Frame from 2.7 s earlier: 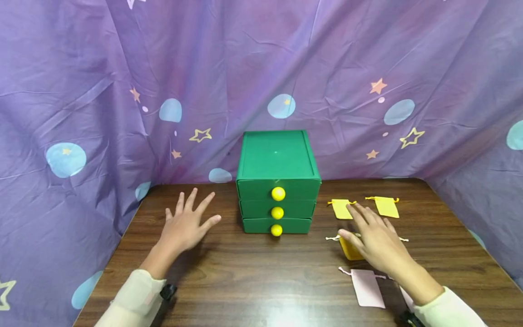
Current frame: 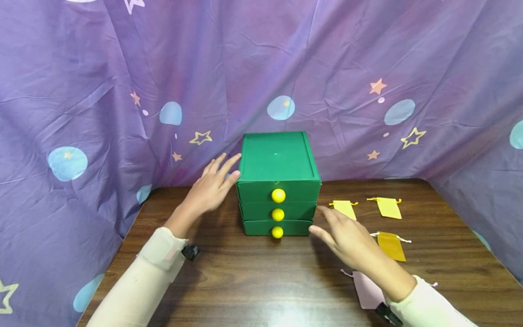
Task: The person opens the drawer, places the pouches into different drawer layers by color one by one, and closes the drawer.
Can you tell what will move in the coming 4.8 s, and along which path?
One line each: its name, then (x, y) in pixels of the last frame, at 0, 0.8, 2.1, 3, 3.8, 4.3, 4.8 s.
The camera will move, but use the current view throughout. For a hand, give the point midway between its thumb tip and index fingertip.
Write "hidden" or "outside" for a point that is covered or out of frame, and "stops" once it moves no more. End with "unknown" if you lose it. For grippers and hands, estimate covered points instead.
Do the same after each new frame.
right hand: (320, 215) (310, 210) (286, 196) (284, 195) (283, 206) (284, 210) (284, 214)

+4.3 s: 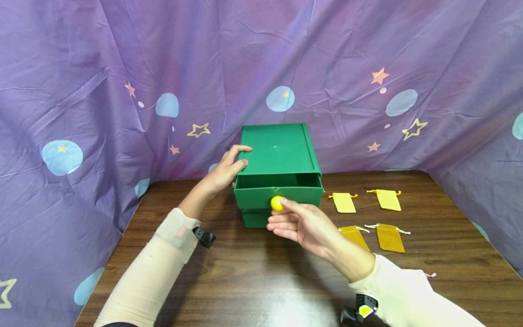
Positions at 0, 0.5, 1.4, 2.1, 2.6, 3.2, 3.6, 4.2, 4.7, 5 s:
green drawer with yellow knob: (278, 192) (278, 194) (279, 198) (280, 202) stops
right hand: (283, 204) (284, 208) (284, 220) (285, 227) (285, 229) (301, 230) (315, 231) (332, 228) (341, 222) (344, 217)

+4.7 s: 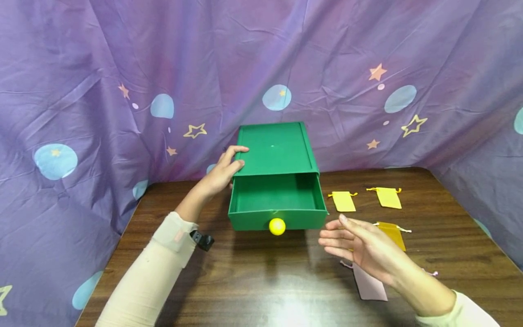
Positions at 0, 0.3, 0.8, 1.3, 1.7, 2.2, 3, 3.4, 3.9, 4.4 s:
right hand: (340, 222) (343, 216) (347, 207) (349, 204) (350, 200) (355, 195) (356, 191) (358, 190) stops

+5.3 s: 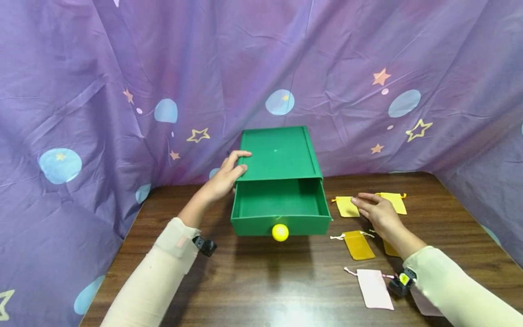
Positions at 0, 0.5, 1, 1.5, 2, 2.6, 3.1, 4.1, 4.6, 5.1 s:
small yellow drawstring pouch: (346, 206) (346, 206) (346, 205) (348, 203) (351, 202) (352, 201) (351, 199) (351, 198) (350, 195) (349, 194)
right hand: (359, 195) (353, 202) (353, 205) (354, 207) (356, 206) (357, 204) (356, 203) (355, 201) (353, 199) (351, 198)

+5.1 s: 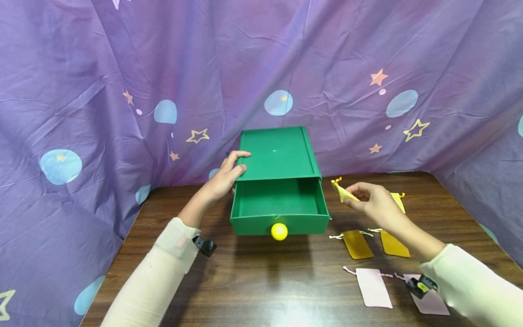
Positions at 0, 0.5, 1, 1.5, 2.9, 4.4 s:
small yellow drawstring pouch: (346, 193) (345, 191) (342, 188) (336, 183) (296, 184) (277, 210)
right hand: (349, 198) (348, 196) (346, 193) (341, 189) (301, 187) (278, 193)

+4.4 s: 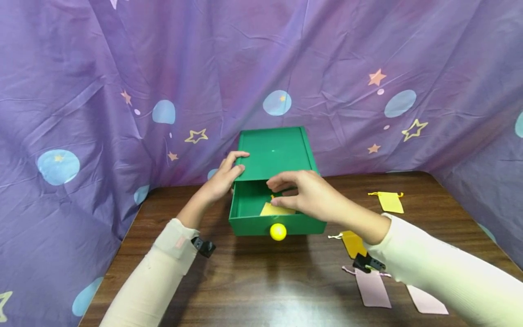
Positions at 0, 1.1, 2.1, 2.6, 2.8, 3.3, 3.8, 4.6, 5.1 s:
right hand: (277, 193) (295, 184) (314, 178) (327, 176) (333, 176) (350, 173) (360, 173) (369, 173) (373, 173)

